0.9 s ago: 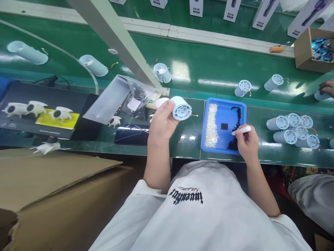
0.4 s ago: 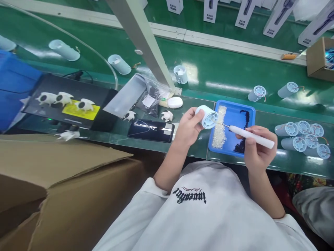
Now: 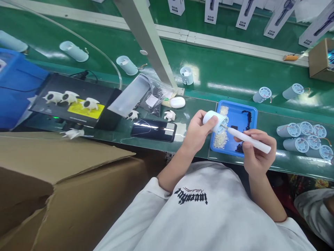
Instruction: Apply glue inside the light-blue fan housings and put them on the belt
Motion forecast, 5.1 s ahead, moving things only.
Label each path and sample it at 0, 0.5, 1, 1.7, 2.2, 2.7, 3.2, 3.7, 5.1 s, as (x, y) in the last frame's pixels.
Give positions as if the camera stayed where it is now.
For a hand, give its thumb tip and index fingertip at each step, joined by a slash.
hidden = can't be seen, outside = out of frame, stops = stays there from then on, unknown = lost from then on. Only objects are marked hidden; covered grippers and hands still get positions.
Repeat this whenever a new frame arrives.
light-blue fan housing: (216, 123) (226, 129) (250, 136) (250, 85) (243, 85) stops
light-blue fan housing: (187, 75) (187, 75) (187, 75) (187, 75) (209, 83) (209, 74) (195, 96) (195, 102) (229, 134)
white glue applicator pen: (248, 139) (247, 142) (230, 150) (245, 131) (245, 138) (256, 140) (257, 139) (254, 132) (227, 152)
left hand: (220, 116)/(208, 121) (226, 119)/(213, 125) (227, 108)/(211, 131) (241, 95)/(239, 80) (213, 88)/(214, 78) (219, 88)/(209, 63) (204, 101)/(193, 88) (200, 104)/(190, 91) (231, 114)/(214, 133)
right hand: (244, 143)/(251, 138) (241, 143)/(245, 138) (231, 152)/(220, 150) (246, 134)/(246, 130) (244, 137)/(242, 136) (251, 138)/(253, 137) (253, 136)/(255, 138) (247, 130)/(251, 129) (224, 158)/(220, 153)

